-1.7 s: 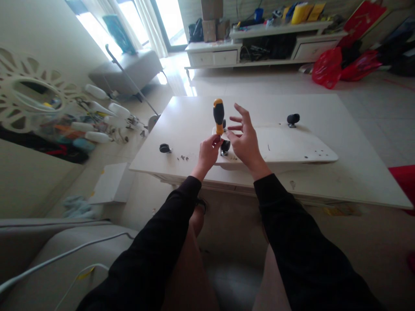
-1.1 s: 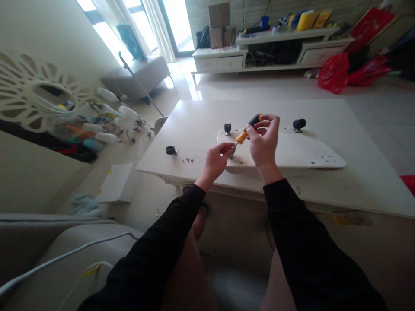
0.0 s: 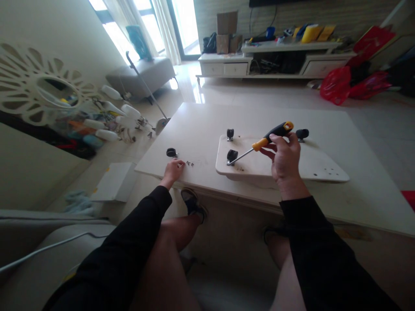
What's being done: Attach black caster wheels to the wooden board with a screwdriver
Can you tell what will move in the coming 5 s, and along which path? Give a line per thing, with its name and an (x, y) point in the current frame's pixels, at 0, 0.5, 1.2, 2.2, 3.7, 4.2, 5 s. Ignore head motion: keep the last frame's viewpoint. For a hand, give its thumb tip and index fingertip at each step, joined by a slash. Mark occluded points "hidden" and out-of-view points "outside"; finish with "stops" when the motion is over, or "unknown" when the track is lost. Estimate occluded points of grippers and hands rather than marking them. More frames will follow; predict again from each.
yellow and black screwdriver: (262, 143) (262, 144) (262, 141) (265, 140) (258, 142) (281, 143) (271, 140)
small metal screw: hidden hidden (194, 155) (213, 155) (218, 153) (239, 159) (236, 157)
left hand: (184, 165)/(185, 165) (182, 165)/(183, 163) (195, 157)/(194, 155) (212, 156)/(209, 154) (218, 152)/(213, 151) (227, 161)/(228, 149) (228, 163)/(226, 150)
right hand: (271, 135)/(279, 136) (270, 135)/(277, 136) (270, 133)/(277, 135) (276, 132)/(282, 134) (269, 130)/(277, 136) (298, 131)/(304, 137) (281, 130)/(289, 134)

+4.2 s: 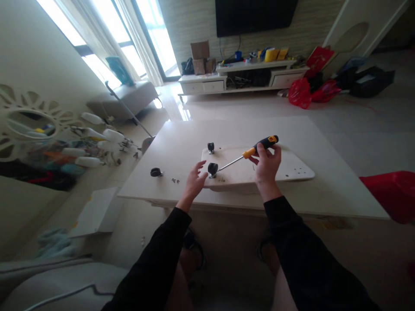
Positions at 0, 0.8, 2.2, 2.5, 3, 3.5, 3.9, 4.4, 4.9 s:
yellow and black screwdriver: (250, 152) (243, 149) (236, 151) (236, 151) (234, 151) (234, 151) (232, 150) (223, 149) (221, 149)
right hand: (259, 141)/(268, 144) (249, 140)/(257, 142) (238, 144)/(248, 143) (238, 144)/(248, 142) (236, 144)/(246, 142) (236, 145)/(245, 141) (232, 145)/(241, 140) (223, 144)/(229, 132) (223, 140)/(227, 126)

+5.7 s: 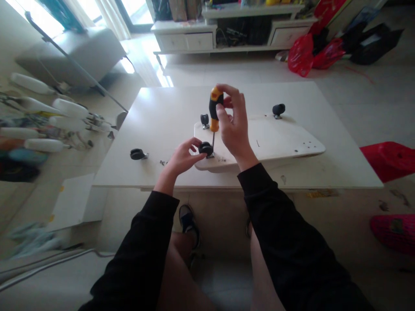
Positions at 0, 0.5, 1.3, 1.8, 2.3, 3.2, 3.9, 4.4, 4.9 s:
right hand: (217, 103)/(215, 85) (214, 103)/(214, 85) (218, 101)/(216, 85) (208, 103)/(208, 89) (210, 102)/(214, 94) (209, 103)/(219, 98) (218, 103)/(216, 91) (216, 103)/(216, 90) (211, 108)/(213, 88)

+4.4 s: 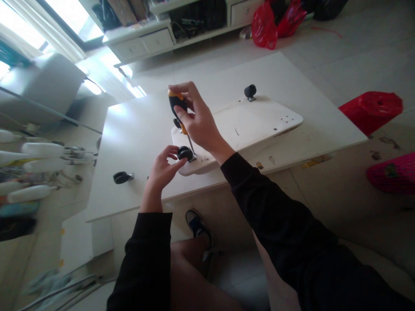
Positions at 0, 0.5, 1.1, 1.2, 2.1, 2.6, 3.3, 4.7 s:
yellow and black screwdriver: (183, 124) (183, 123) (197, 120) (196, 121) (192, 123) (189, 125) (207, 112) (202, 113)
left hand: (186, 160)/(181, 152) (186, 160)/(181, 152) (187, 160)/(181, 152) (187, 160)/(182, 152) (187, 159)/(182, 151) (186, 160)/(182, 152) (184, 159)/(178, 148) (147, 181)/(151, 176)
right hand: (172, 105)/(167, 92) (170, 111)/(163, 90) (189, 98)/(189, 81) (188, 100)/(188, 83) (180, 107)/(180, 91) (174, 109)/(175, 92) (214, 79)/(219, 71) (206, 95)/(219, 84)

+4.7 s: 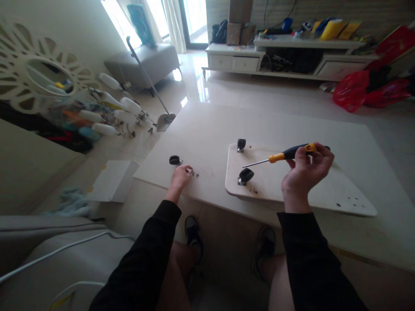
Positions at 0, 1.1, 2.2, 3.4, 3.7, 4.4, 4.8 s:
yellow and black screwdriver: (280, 157) (273, 157) (264, 159) (268, 157) (281, 155) stops
small metal screw: hidden (227, 169) (225, 171) (227, 167) (237, 162) stops
left hand: (188, 173)/(192, 170) (225, 170)/(225, 162) (222, 172)/(228, 165) (225, 169)/(228, 162) (234, 182)/(234, 175) (241, 184)/(239, 178) (241, 184)/(237, 174)
right hand: (298, 149)/(313, 145) (295, 149)/(307, 148) (282, 149)/(297, 151) (286, 151)/(304, 151) (303, 150)/(326, 149) stops

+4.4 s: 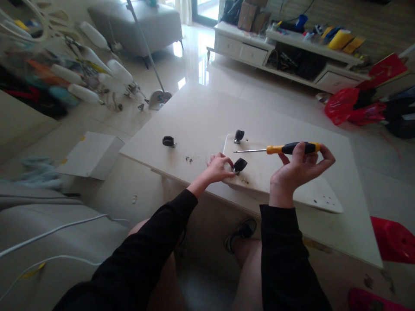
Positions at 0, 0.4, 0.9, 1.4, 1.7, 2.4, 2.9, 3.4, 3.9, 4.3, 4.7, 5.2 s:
yellow and black screwdriver: (277, 149) (279, 150) (273, 154) (252, 153) (247, 152) (247, 151) (243, 145) (246, 142) (246, 144) (245, 146) stops
small metal screw: (235, 152) (236, 152) (234, 168) hidden hidden hidden hidden hidden hidden hidden hidden hidden
left hand: (234, 175)/(233, 169) (234, 174)/(232, 164) (221, 169)/(236, 162) (224, 168)/(242, 161) (224, 168)/(242, 161) (225, 169)/(241, 162) (225, 168)/(242, 162) (223, 167)/(234, 166) (223, 167)/(232, 167) (224, 166)/(232, 166) (227, 163)/(235, 162) (228, 160)/(236, 158)
right hand: (299, 145)/(317, 148) (301, 146)/(320, 148) (292, 147)/(314, 140) (254, 147)/(271, 135) (247, 147)/(261, 132) (244, 141)/(262, 130) (243, 134)/(255, 120) (242, 130)/(255, 120) (248, 129)/(256, 120) (250, 127)/(256, 122) (250, 126)/(255, 122) (251, 127)/(252, 121)

